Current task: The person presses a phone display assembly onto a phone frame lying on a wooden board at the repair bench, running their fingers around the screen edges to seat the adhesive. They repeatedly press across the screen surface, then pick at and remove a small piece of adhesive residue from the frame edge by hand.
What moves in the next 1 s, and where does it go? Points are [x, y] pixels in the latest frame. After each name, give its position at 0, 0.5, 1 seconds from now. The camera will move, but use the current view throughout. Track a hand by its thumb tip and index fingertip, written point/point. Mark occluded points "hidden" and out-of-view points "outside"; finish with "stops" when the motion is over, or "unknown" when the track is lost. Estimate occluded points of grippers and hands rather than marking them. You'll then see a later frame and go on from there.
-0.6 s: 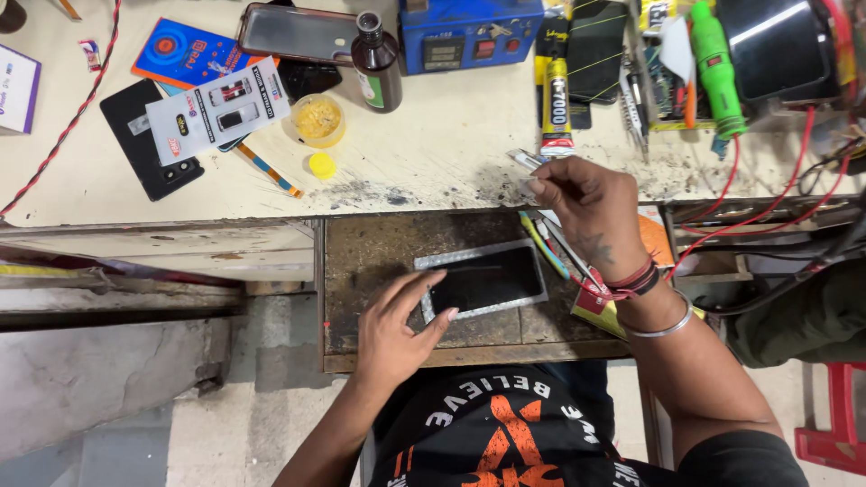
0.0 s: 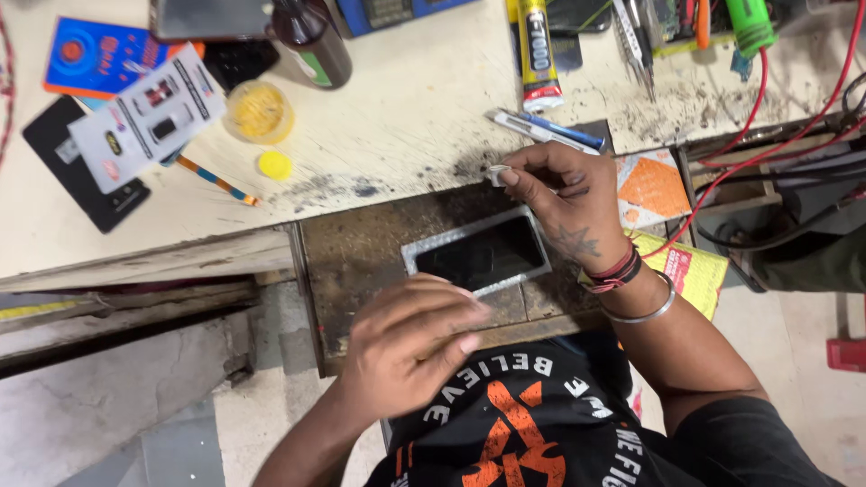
small white folded wipe: [497, 176] [526, 182] [442, 77]
left hand: [485, 337]/[485, 310] outside [412, 398]/[416, 389]
right hand: [508, 175]/[512, 169] [532, 177]/[537, 173] [497, 93]/[481, 78]

